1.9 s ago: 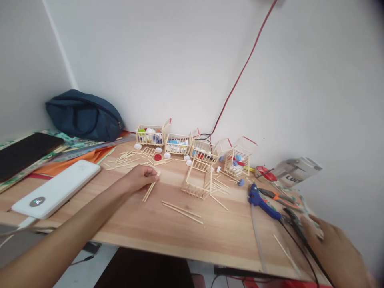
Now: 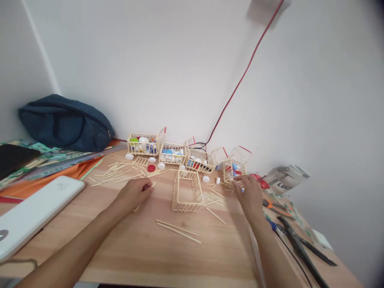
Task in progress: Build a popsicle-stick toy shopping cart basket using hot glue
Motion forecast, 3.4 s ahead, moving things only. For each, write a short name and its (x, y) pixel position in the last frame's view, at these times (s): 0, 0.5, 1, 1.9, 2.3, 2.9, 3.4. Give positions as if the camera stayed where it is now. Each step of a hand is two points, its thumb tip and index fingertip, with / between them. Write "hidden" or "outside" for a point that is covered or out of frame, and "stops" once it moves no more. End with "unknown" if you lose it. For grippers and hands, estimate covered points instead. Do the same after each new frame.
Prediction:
bunch of thin wooden sticks: (142, 201) (143, 200) (145, 196) (165, 194) (164, 203) (169, 230) (166, 240)
stick toy cart with red and blue contents: (235, 171) (239, 170) (246, 170) (242, 176) stops
left hand: (152, 188)/(148, 193) (153, 186)/(147, 192) (154, 186)/(149, 192) (163, 195)/(160, 204) (160, 204)/(157, 214) (168, 230)/(165, 243) (154, 245)/(154, 258)
right hand: (234, 181)/(234, 180) (238, 180)/(238, 182) (235, 179)/(237, 180) (172, 191)/(171, 189) (169, 202)/(166, 205) (174, 228)/(170, 232) (179, 236)/(180, 252)

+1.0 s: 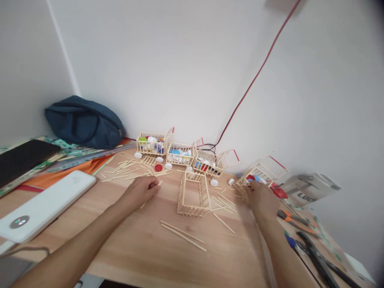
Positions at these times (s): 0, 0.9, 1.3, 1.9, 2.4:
bunch of thin wooden sticks: (149, 196) (169, 196) (168, 204) (172, 234) (168, 245)
stick toy cart with red and blue contents: (258, 176) (253, 182) stops
left hand: (159, 186)/(153, 192) (167, 197)/(164, 205) (163, 205)/(160, 216) (170, 234)/(167, 246) (155, 248)/(154, 261)
right hand: (246, 185)/(248, 186) (176, 193)/(176, 191) (172, 204)/(170, 208) (177, 232)/(172, 236) (181, 242)/(181, 258)

